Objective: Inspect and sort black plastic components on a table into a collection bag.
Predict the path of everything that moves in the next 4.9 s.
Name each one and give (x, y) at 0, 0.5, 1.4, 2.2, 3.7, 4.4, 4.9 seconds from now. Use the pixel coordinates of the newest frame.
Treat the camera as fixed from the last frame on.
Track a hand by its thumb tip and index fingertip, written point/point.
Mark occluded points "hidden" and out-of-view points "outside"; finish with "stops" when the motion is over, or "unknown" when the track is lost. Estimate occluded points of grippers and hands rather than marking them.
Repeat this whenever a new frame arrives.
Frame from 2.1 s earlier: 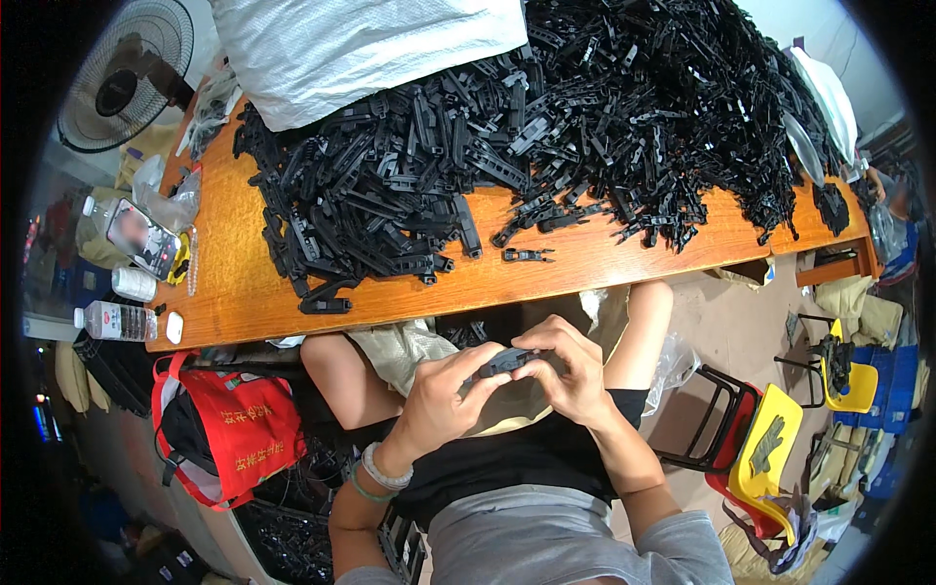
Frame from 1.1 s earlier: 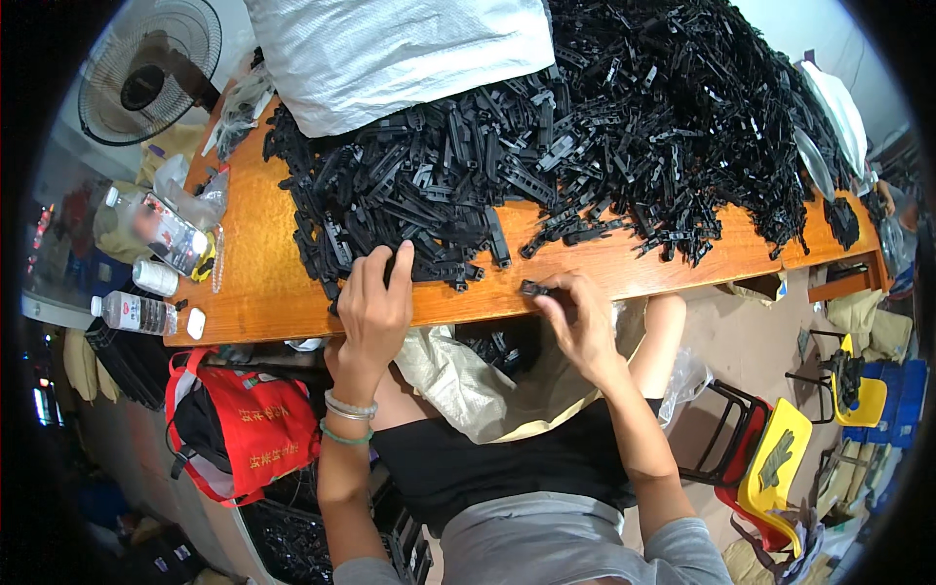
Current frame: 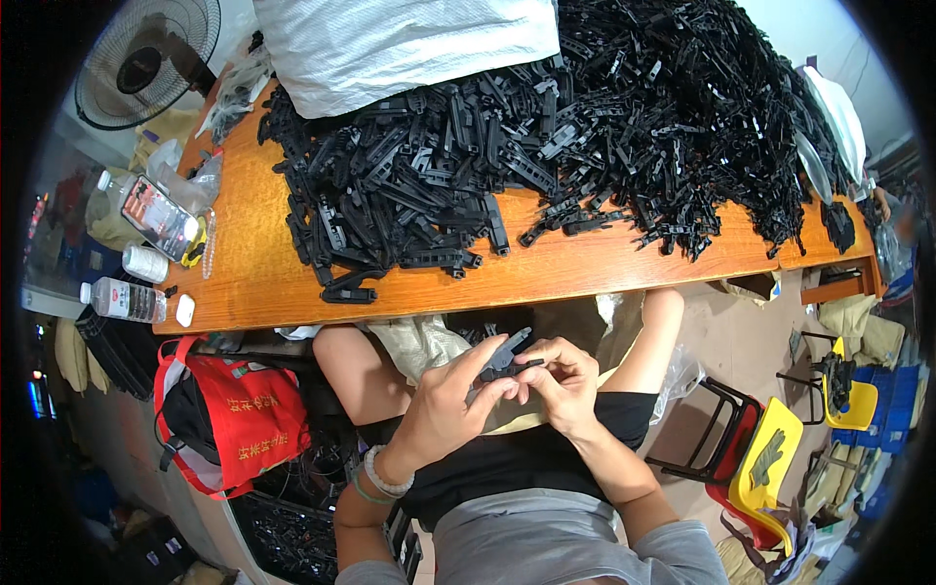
long black plastic housing: hidden hidden hidden (426, 265) (503, 364) hidden hidden
small black forked plastic clip: hidden hidden hidden (576, 252) (525, 362) hidden hidden
long black plastic housing: (348, 295) (348, 295) (348, 295) (348, 295) (348, 295) (350, 299) (412, 346)
small black forked plastic clip: hidden hidden hidden hidden (588, 246) (582, 245) (494, 362)
left hand: (508, 379)/(504, 331) (506, 389)/(507, 348) (423, 274)/(419, 250) (424, 284)/(419, 281) (501, 378)/(498, 348) (345, 304)/(341, 291) (428, 347)/(414, 330)
right hand: (518, 369)/(516, 359) (515, 376)/(523, 331) (560, 234)/(547, 210) (578, 261)/(572, 234) (515, 368)/(515, 347) (589, 252)/(595, 239) (514, 354)/(507, 343)

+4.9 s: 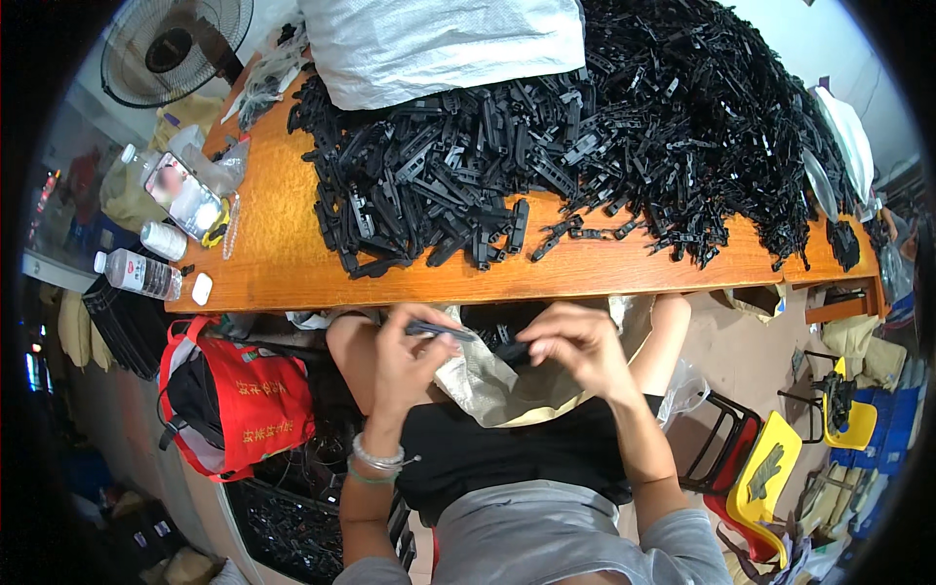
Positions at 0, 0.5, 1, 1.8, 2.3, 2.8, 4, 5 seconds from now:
long black plastic housing: (437, 331) (505, 350) (510, 365) hidden hidden hidden hidden hidden
small black forked plastic clip: (515, 350) (520, 359) (531, 368) hidden hidden hidden hidden hidden
long black plastic housing: (377, 266) (377, 266) (377, 266) (381, 294) (384, 313) (503, 342) (518, 357) hidden
small black forked plastic clip: (591, 234) (591, 234) (591, 234) (578, 256) (569, 271) (519, 351) (541, 356) hidden
left hand: (449, 336)/(437, 318) (507, 371)/(504, 336) (503, 379)/(507, 351) (406, 285)/(398, 270) (392, 303)/(387, 299) (481, 340)/(489, 321) (517, 371)/(512, 345) (446, 229)/(450, 217)
right hand: (532, 346)/(526, 335) (519, 366)/(520, 354) (522, 377)/(527, 343) (593, 265)/(587, 248) (579, 288)/(574, 267) (518, 360)/(522, 346) (527, 365)/(532, 342) (566, 259)/(561, 240)

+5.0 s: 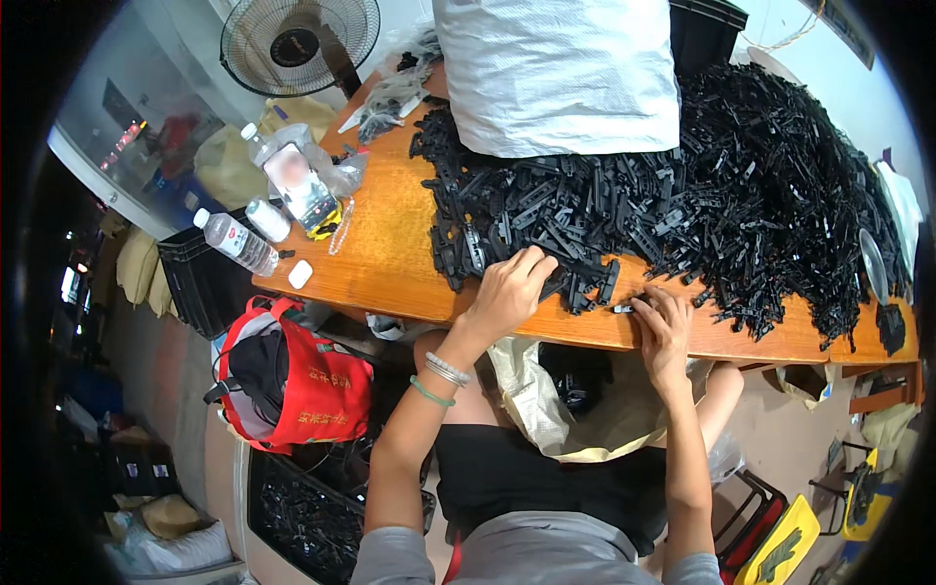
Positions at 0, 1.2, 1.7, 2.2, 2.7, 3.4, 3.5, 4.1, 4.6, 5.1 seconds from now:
long black plastic housing: (551, 281) (589, 375) (604, 396) hidden hidden hidden hidden hidden hidden hidden
small black forked plastic clip: (629, 307) (608, 389) (621, 396) hidden hidden hidden hidden hidden hidden hidden
small black forked plastic clip: hidden (640, 294) (640, 294) (640, 294) (644, 311) (608, 374) (609, 375) (616, 380) (615, 391) (578, 399)
long black plastic housing: hidden hidden hidden hidden (533, 268) (593, 356) (599, 364) (600, 375) (597, 392) (565, 398)
left hand: (543, 274)/(550, 263) (590, 396)/(598, 368) (594, 410)/(602, 383) (552, 301)/(557, 298) (527, 269)/(535, 249) (579, 361)/(592, 350) (585, 363)/(595, 354) (598, 396)/(601, 365) (594, 404)/(600, 377) (580, 417)/(580, 381)
right hand: (639, 317)/(638, 300) (601, 395)/(606, 385) (609, 403)/(618, 381) (632, 326)/(635, 313) (631, 317)/(643, 298) (612, 378)/(609, 363) (615, 379)/(615, 364) (615, 392)/(620, 367) (604, 398)/(612, 378) (697, 257)/(711, 236)

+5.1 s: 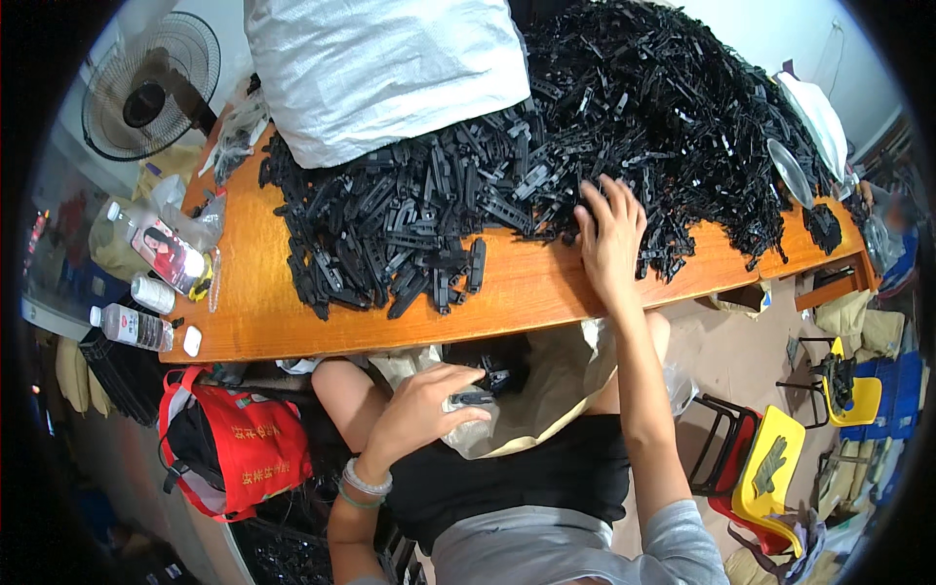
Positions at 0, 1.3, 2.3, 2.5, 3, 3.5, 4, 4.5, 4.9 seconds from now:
long black plastic housing: hidden (450, 259) (477, 385) (486, 387) (491, 397) (489, 396) (480, 401) hidden hidden
small black forked plastic clip: hidden (476, 331) (503, 391) (504, 393) (507, 395) (508, 393) (498, 395) hidden hidden
left hand: (487, 414)/(478, 375) (431, 262)/(434, 249) (490, 400)/(492, 381) (487, 407)/(481, 375) (493, 407)/(488, 382) (495, 409)/(491, 381) (492, 404)/(482, 377) (410, 298)/(402, 288) (398, 307)/(388, 305)
right hand: (577, 209)/(588, 183) (497, 330)/(484, 319) (499, 395)/(496, 386) (497, 403)/(499, 383) (502, 403)/(502, 383) (503, 399)/(503, 380) (504, 396)/(497, 375) (508, 266)/(495, 248) (494, 249)/(488, 234)

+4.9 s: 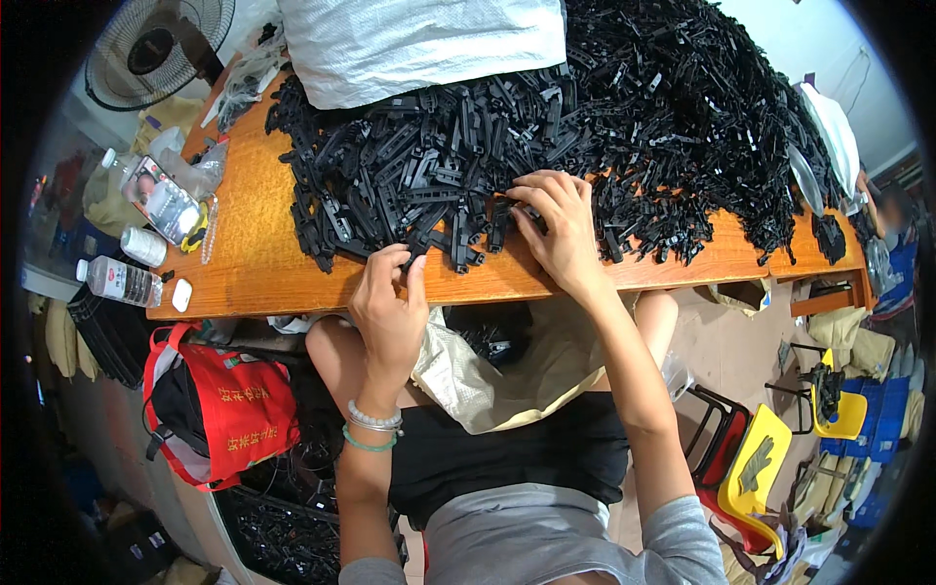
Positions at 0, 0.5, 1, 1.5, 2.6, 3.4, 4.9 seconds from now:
long black plastic housing: (411, 259) (493, 315) (510, 333) (523, 345) hidden hidden hidden
small black forked plastic clip: (528, 214) (500, 344) (516, 349) (526, 348) hidden hidden hidden
long black plastic housing: hidden (460, 245) (460, 245) (460, 245) (456, 236) (488, 328) hidden
small black forked plastic clip: hidden hidden hidden hidden (529, 190) (503, 343) hidden
left hand: (413, 262)/(403, 259) (476, 322)/(488, 300) (502, 364)/(496, 320) (504, 366)/(506, 332) (469, 242)/(448, 242) (493, 349)/(490, 313) (454, 283)/(454, 278)
right hand: (520, 210)/(517, 194) (505, 342)/(504, 327) (512, 356)/(517, 338) (514, 355)/(520, 332) (525, 204)/(525, 178) (509, 345)/(513, 329) (583, 281)/(584, 278)

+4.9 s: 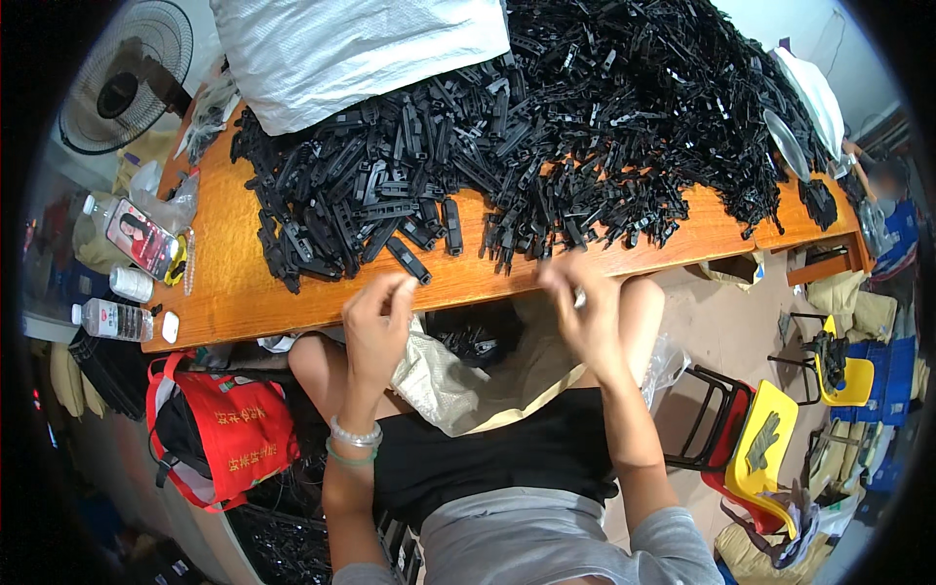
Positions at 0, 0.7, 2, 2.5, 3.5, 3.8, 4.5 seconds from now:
long black plastic housing: (408, 260) (402, 253) (497, 343) (512, 348) hidden hidden hidden
small black forked plastic clip: hidden (550, 192) (517, 342) (535, 339) hidden hidden hidden
small black forked plastic clip: hidden hidden hidden hidden (532, 250) (544, 252) (565, 246)
left hand: (415, 291)/(415, 286) (410, 257)/(392, 268) (489, 367)/(488, 334) (519, 364)/(506, 352) (418, 259)/(413, 230) (424, 262)/(427, 242) (431, 300)/(424, 278)
right hand: (545, 276)/(545, 273) (543, 192)/(552, 182) (509, 347)/(505, 326) (536, 347)/(527, 326) (536, 263)/(537, 249) (552, 261)/(546, 250) (568, 258)/(564, 244)

